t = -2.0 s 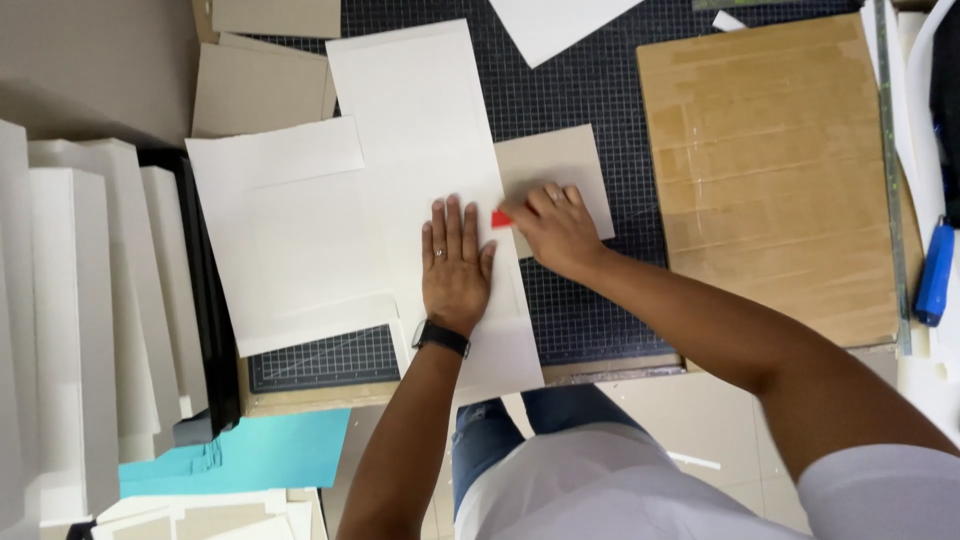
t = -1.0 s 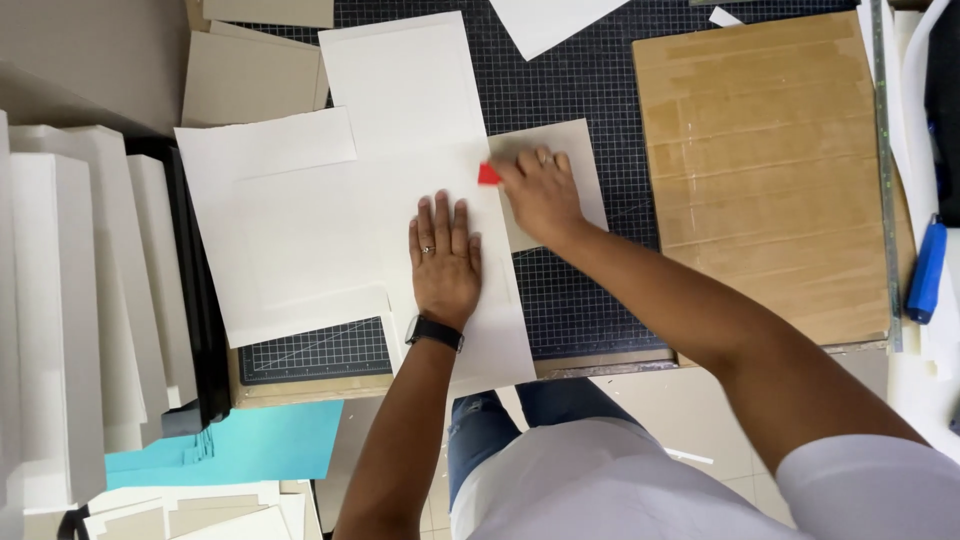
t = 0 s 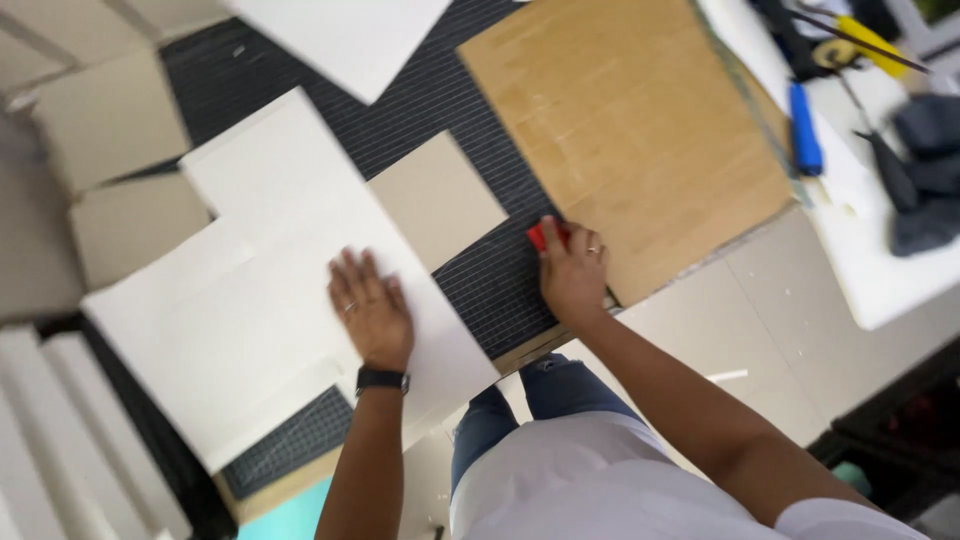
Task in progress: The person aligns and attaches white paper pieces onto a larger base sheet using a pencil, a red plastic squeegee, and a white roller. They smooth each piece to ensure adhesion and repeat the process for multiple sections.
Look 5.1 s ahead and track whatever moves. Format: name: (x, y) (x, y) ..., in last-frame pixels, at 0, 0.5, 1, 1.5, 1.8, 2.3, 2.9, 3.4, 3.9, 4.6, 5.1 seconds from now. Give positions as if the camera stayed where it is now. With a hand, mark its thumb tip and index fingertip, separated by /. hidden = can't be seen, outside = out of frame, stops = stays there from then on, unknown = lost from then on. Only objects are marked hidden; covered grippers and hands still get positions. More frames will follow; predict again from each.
white roller with yellow handle: (858, 36) (858, 36) (883, 3) outside outside outside outside outside (483, 223) (474, 219) (444, 238)
left hand: (395, 281)/(365, 252) (403, 272)/(383, 246) (399, 260)/(382, 246) (395, 254)/(377, 245) (393, 259)/(373, 250) (396, 261)/(376, 251) (408, 256)/(381, 246) (395, 256)/(378, 243) (379, 259)/(359, 244) (369, 247)/(351, 236) (368, 247)/(350, 238)
right hand: (544, 255)/(547, 216) (947, 58)/(958, 38) (899, 22)/(900, 5) outside outside outside outside outside (507, 237)/(489, 216) (500, 240)/(485, 213) (471, 263)/(460, 241)

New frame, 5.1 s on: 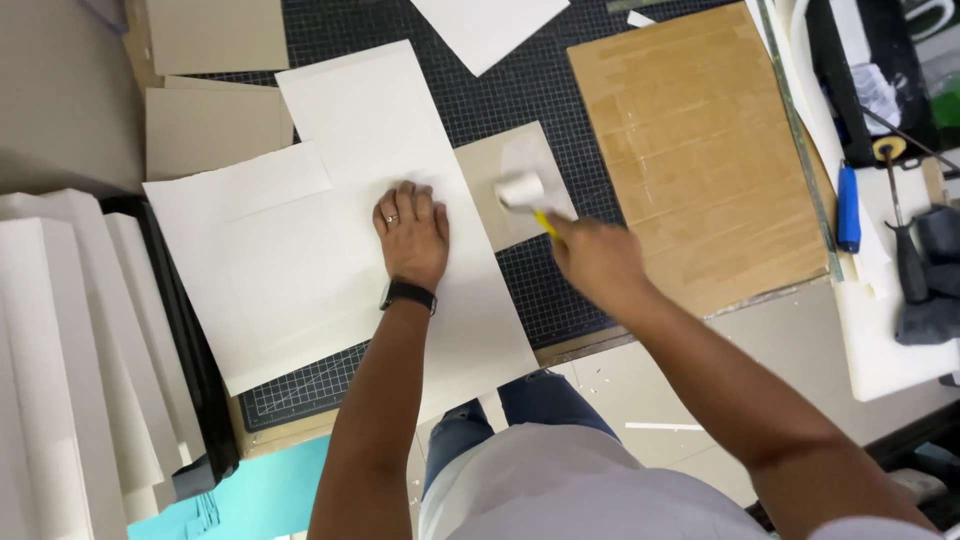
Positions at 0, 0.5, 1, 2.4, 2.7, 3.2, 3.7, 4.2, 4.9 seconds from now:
white roller with yellow handle: (540, 216) (498, 198) (506, 239) (482, 195) (501, 247) (509, 262) (499, 238) (492, 202) (547, 208)
left hand: (442, 209)/(429, 196) (442, 215)/(430, 196) (488, 302)/(484, 273) (486, 302)/(482, 273) (491, 310)/(488, 282) (505, 329)/(505, 303) stops
right hand: (559, 246)/(549, 224) (521, 234)/(513, 211) (524, 253)/(513, 232) (506, 226)/(499, 207) (523, 270)/(516, 252) (533, 282)/(523, 265) (516, 251)/(510, 238) (514, 224)/(508, 209) (567, 222)/(562, 212)

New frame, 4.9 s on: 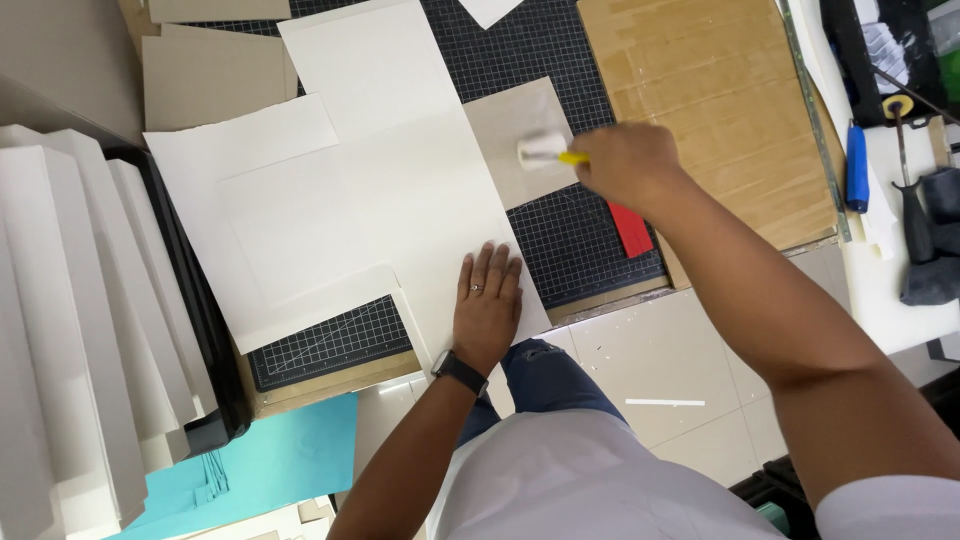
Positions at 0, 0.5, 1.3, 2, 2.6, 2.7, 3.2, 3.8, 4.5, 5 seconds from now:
white roller with yellow handle: (562, 156) (567, 112) (581, 87) (577, 67) (599, 60) (609, 60) (545, 86) (621, 120) (562, 173) (619, 147)
left hand: (519, 289)/(519, 259) (520, 288)/(520, 258) (519, 275)/(522, 257) (471, 190)/(453, 174) (471, 190)/(454, 174) (470, 190)/(453, 174) (471, 190)/(455, 176) (467, 191)/(453, 176) (462, 197)/(449, 178) (459, 201)/(443, 184)
right hand: (584, 169)/(577, 162) (595, 139)/(580, 123) (606, 102)/(587, 96) (605, 63)/(581, 62) (630, 51)/(607, 49) (637, 49)/(614, 46) (571, 78)/(549, 79) (655, 113)/(635, 111) (593, 170)/(572, 174) (650, 145)/(623, 147)

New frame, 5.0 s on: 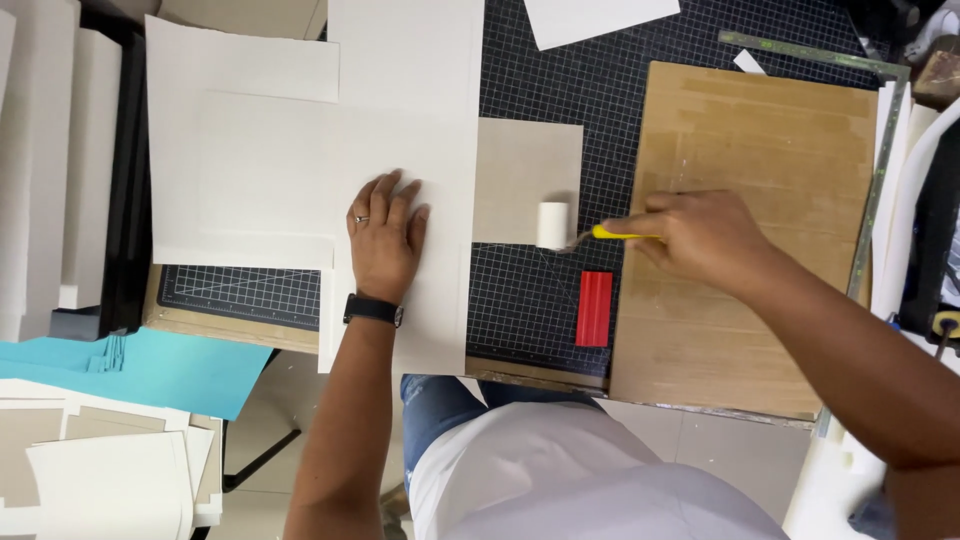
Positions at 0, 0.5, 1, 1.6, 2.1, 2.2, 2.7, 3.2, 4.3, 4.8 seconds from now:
white roller with yellow handle: (597, 231) (622, 229) (696, 224) (728, 221) (596, 161) (585, 159) (560, 234) outside outside outside
rectangular white paper sheet: (594, 15) (594, 15) (594, 15) (594, 15) (594, 15) (594, 15) (594, 15) (594, 15) outside outside
left hand: (425, 209)/(415, 185) (424, 208)/(415, 184) (425, 209)/(417, 184) (424, 207)/(417, 184) (418, 210)/(417, 183) (416, 212)/(418, 184) (416, 214)/(420, 184) (425, 211)/(432, 188) outside (561, 88)/(547, 27)
right hand: (627, 244)/(603, 233) (647, 246)/(623, 235) (692, 244)/(672, 221) (644, 266)/(638, 234) (562, 225)/(573, 192) (558, 220)/(571, 188) (549, 288)/(562, 258) (940, 340)/outside (797, 154)/(821, 130) outside

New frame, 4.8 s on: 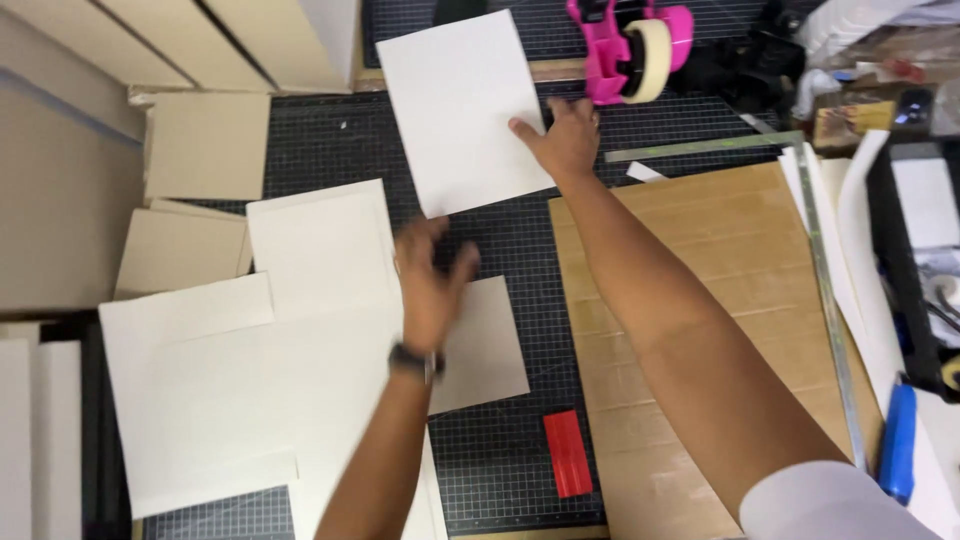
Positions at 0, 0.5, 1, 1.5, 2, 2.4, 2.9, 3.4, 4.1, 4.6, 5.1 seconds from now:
rectangular white paper sheet: (466, 112) (474, 122) (537, 243) (511, 368) (487, 359) (494, 348) (490, 347) (487, 340) stops
left hand: (467, 259)/(436, 219) outside outside (466, 477)/(463, 459) (441, 446)/(423, 427) (446, 445)/(429, 426) (436, 443)/(418, 428) (432, 444)/(416, 428) (430, 443)/(415, 428) (436, 466)/(418, 449) (425, 464)/(418, 457)
right hand: (511, 123)/(551, 102) (532, 114)/(546, 102) (596, 273)/(610, 260) (581, 357)/(582, 335) (545, 319)/(553, 299) (550, 314)/(554, 305) (547, 314)/(551, 311) (551, 309)/(555, 306) (549, 309)/(554, 307) (550, 309)/(556, 307) (542, 311)/(550, 309)

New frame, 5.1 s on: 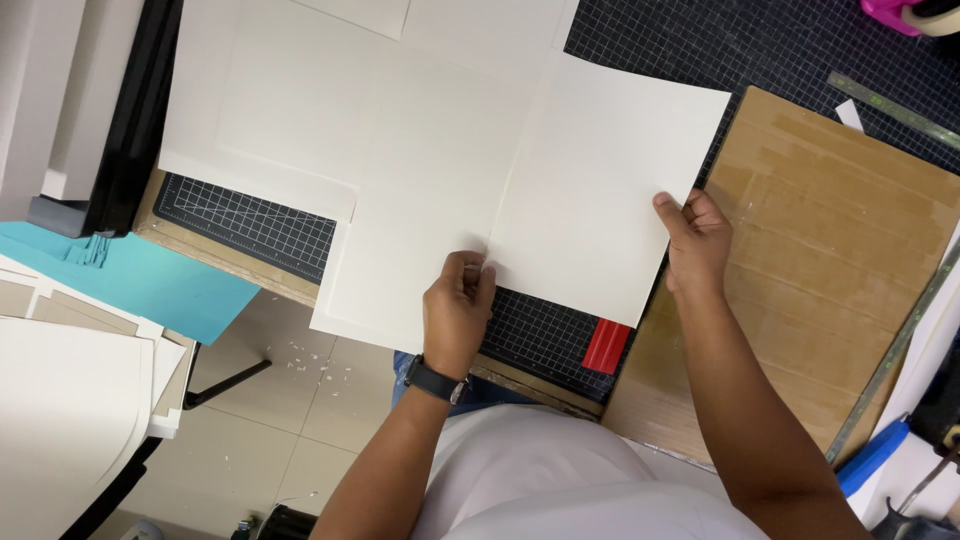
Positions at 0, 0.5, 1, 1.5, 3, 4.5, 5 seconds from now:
red plastic squeegee: (606, 342) (606, 342) (606, 342) (606, 342) (547, 178) (552, 206) (570, 236)
left hand: (485, 272)/(480, 263) (485, 273)/(482, 262) (513, 205)/(522, 185) (537, 179)/(555, 142) (488, 272)/(500, 234) (502, 323)/(517, 280) (530, 324)/(541, 281)
right hand: (663, 194)/(670, 197) (664, 197)/(671, 197) (661, 195)/(669, 192) (633, 312)/(650, 313) (549, 186)/(548, 157) (561, 208)/(557, 189) (577, 234)/(570, 210)

